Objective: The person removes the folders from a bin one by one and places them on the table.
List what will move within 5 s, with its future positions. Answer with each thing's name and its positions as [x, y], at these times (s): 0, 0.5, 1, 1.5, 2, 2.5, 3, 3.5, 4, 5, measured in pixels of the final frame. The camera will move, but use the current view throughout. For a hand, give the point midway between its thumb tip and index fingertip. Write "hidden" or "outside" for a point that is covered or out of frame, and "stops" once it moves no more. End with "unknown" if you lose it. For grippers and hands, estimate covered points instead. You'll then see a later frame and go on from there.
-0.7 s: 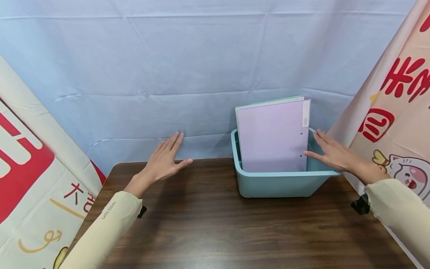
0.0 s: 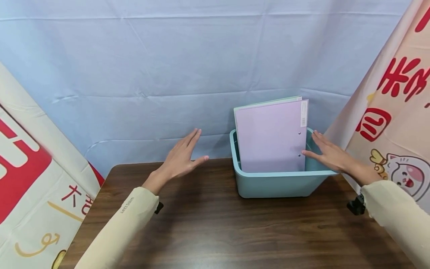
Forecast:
light purple folder: [271, 140] [271, 140] [271, 140] [271, 140] [271, 140] [271, 140] [273, 139] [272, 139] [271, 140] [265, 129]
left hand: [209, 144] [227, 142] [239, 135] [244, 130] [248, 132] [251, 130] [257, 129] [262, 132] [260, 132] [247, 126]

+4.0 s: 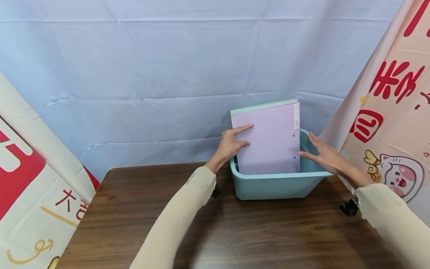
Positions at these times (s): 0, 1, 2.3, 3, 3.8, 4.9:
light purple folder: [267, 142] [261, 131] [253, 116] [235, 108] [209, 100] [164, 116]
left hand: [256, 135] [244, 128] [229, 118] [207, 115] [178, 110] [133, 121]

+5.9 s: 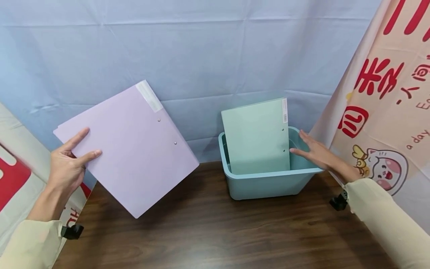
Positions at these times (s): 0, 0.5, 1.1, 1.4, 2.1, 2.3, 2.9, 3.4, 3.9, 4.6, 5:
light purple folder: [131, 148] [123, 164] [114, 181] [112, 186] [114, 196] [115, 197] [117, 200] [117, 203] [117, 208] [120, 209] [121, 210]
left hand: [99, 141] [93, 149] [91, 158] [91, 160] [98, 167] [101, 168] [106, 172] [107, 174] [107, 181] [107, 183] [109, 179]

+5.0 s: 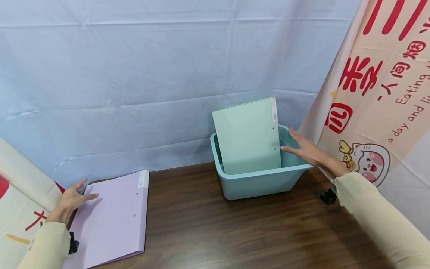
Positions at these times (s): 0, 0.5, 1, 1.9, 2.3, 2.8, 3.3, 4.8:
left hand: [97, 186] [106, 174] [113, 169] [130, 164] [145, 162] [158, 162] [168, 160] [207, 151]

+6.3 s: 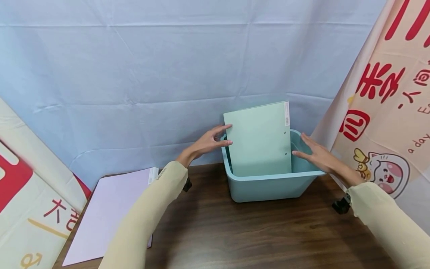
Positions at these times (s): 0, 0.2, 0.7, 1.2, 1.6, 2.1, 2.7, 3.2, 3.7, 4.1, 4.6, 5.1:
mint green folder: [259, 140] [259, 140] [259, 140] [260, 141] [260, 141] [260, 142] [261, 141] [259, 135] [257, 129] [253, 123] [248, 116] [239, 108]
left hand: [236, 134] [236, 131] [240, 129] [245, 130] [251, 130] [252, 130] [251, 129] [248, 124] [241, 118] [236, 112] [226, 105] [214, 99]

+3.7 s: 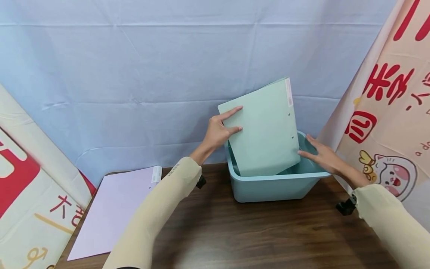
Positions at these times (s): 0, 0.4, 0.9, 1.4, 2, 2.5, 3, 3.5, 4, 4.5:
mint green folder: [261, 129] [257, 123] [253, 115] [244, 107] [234, 99] [221, 98] [204, 103] [183, 112] [166, 132] [163, 152]
left hand: [246, 118] [241, 112] [231, 104] [219, 98] [200, 94] [183, 95] [166, 98] [147, 104] [131, 118] [133, 131]

